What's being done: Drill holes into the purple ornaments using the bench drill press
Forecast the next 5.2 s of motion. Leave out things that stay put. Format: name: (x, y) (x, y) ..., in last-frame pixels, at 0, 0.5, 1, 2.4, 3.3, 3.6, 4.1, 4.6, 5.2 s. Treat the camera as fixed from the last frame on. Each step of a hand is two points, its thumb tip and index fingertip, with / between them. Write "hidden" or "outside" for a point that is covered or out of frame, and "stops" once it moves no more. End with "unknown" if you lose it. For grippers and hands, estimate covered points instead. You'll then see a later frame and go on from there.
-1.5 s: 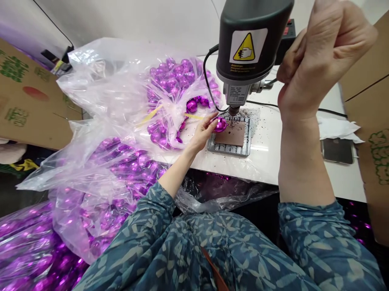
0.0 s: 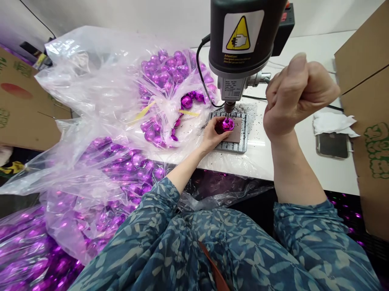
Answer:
drill press feed lever: (268, 79) (267, 84) (271, 75) (273, 71) (273, 75) (272, 75) (270, 77) (266, 86) (272, 72)
purple ornament: (187, 101) (187, 101) (187, 101) hidden (223, 121) (227, 124) (228, 124) (229, 123) (220, 144)
right hand: (301, 57)/(288, 100) (282, 91)/(270, 112) outside/(298, 63) outside/(304, 49) outside/(308, 49) outside/(310, 48) (305, 49)/(287, 96) (264, 100)/(272, 115) outside/(321, 12)

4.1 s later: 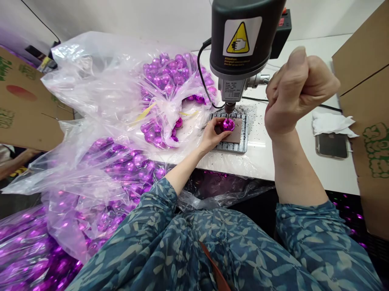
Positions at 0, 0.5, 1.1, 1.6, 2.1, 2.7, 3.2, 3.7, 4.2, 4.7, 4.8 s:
drill press feed lever: (268, 79) (265, 88) (271, 74) (270, 73) (270, 73) (271, 75) (271, 75) (267, 79) (266, 86) (270, 76) (271, 73)
purple ornament: (229, 124) (229, 124) (221, 144) hidden hidden hidden hidden hidden hidden hidden hidden
purple ornament: hidden hidden hidden (197, 100) (198, 106) (221, 124) (228, 125) (229, 125) (228, 125) (227, 125) (223, 128)
left hand: (231, 132)/(225, 120) (231, 132)/(225, 120) (227, 153)/(223, 142) (194, 106)/(199, 104) (195, 100)/(198, 102) (224, 126)/(218, 118) (231, 131)/(227, 119) (232, 131)/(227, 119) (232, 131)/(227, 119) (231, 129)/(225, 120) (228, 134)/(222, 124)
right hand: (300, 53)/(285, 97) (263, 101)/(271, 116) outside/(315, 19) outside/(311, 34) outside/(320, 38) outside/(313, 32) outside/(312, 41) (297, 60)/(287, 98) (274, 96)/(269, 112) outside/(299, 55) outside/(312, 27)

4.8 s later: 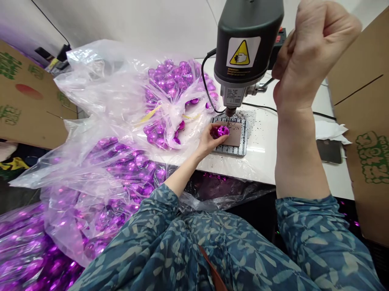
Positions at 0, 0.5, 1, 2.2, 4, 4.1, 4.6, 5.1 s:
purple ornament: (223, 131) (210, 188) hidden hidden hidden hidden hidden hidden
purple ornament: hidden hidden (200, 102) (225, 126) (228, 128) (228, 129) (210, 184) hidden
left hand: (228, 137)/(222, 127) (201, 126)/(204, 126) (204, 102)/(202, 100) (230, 133)/(221, 121) (232, 136)/(226, 124) (232, 136)/(225, 124) (212, 156)/(211, 151) (186, 123)/(187, 114)
right hand: outside/(304, 44) outside/(313, 46) outside/(307, 51) outside/(302, 51) (287, 65)/(274, 103) (322, 31)/(292, 81) (319, 7)/(304, 69) (320, 13)/(292, 74)

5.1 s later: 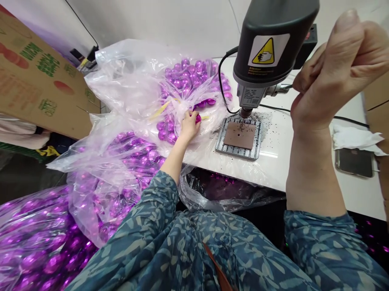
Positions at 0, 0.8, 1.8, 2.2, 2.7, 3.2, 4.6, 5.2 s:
drill press feed lever: (289, 86) (292, 90) (292, 90) (290, 91) (286, 95) (288, 91) (292, 88) (294, 89)
purple ornament: (197, 118) (232, 128) (240, 131) (241, 131) (241, 131) (241, 130) hidden hidden
purple ornament: hidden (218, 107) (218, 107) (218, 107) (218, 107) (218, 107) (223, 122) (240, 131)
left hand: (199, 123)/(200, 114) (235, 133)/(229, 123) (245, 136)/(242, 125) (246, 136)/(238, 126) (246, 136)/(238, 126) (246, 136)/(239, 126) (218, 115)/(218, 115) (241, 133)/(236, 127)
right hand: (367, 8)/(322, 76) (384, 30)/(325, 77) (382, 34)/(324, 81) (327, 64)/(307, 104) (302, 98)/(291, 120) (315, 67)/(295, 104) (365, 13)/(328, 70) (388, 18)/(325, 71)

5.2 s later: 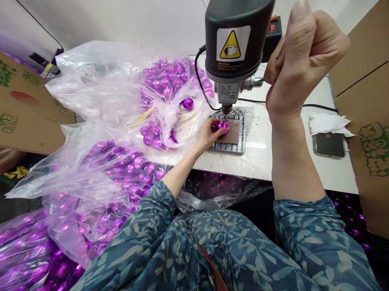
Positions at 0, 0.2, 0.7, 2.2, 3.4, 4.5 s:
drill press feed lever: (263, 81) (262, 81) (262, 82) (259, 91) (261, 76) (263, 80)
purple ornament: (188, 103) (188, 103) (188, 103) (188, 103) (190, 102) (219, 127)
left hand: (227, 128)/(221, 123) (227, 134)/(223, 122) (229, 133)/(225, 120) (231, 133)/(226, 120) (193, 108)/(195, 102) (221, 131)/(217, 122)
right hand: (331, 3)/(290, 61) (330, 1)/(287, 62) (331, 9)/(291, 59) (261, 106)/(265, 120) outside/(299, 54) outside/(291, 59)

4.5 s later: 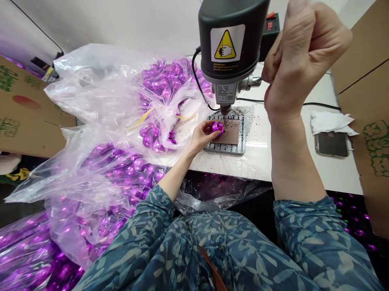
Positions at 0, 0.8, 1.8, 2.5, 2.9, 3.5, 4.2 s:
drill press feed lever: (260, 80) (260, 80) (258, 82) (258, 89) (263, 73) stops
purple ornament: (217, 128) (221, 126) (225, 126) (225, 127) (217, 141) hidden hidden
left hand: (220, 131)/(216, 123) (223, 126)/(218, 120) (230, 132)/(223, 121) (231, 132)/(223, 122) (227, 149)/(221, 138) (189, 113)/(189, 109) (194, 127)/(193, 124)
right hand: outside/(289, 58) outside/(291, 56) (282, 65)/(277, 101) (262, 93)/(267, 111) outside/(304, 8) outside/(297, 19) outside/(301, 25)

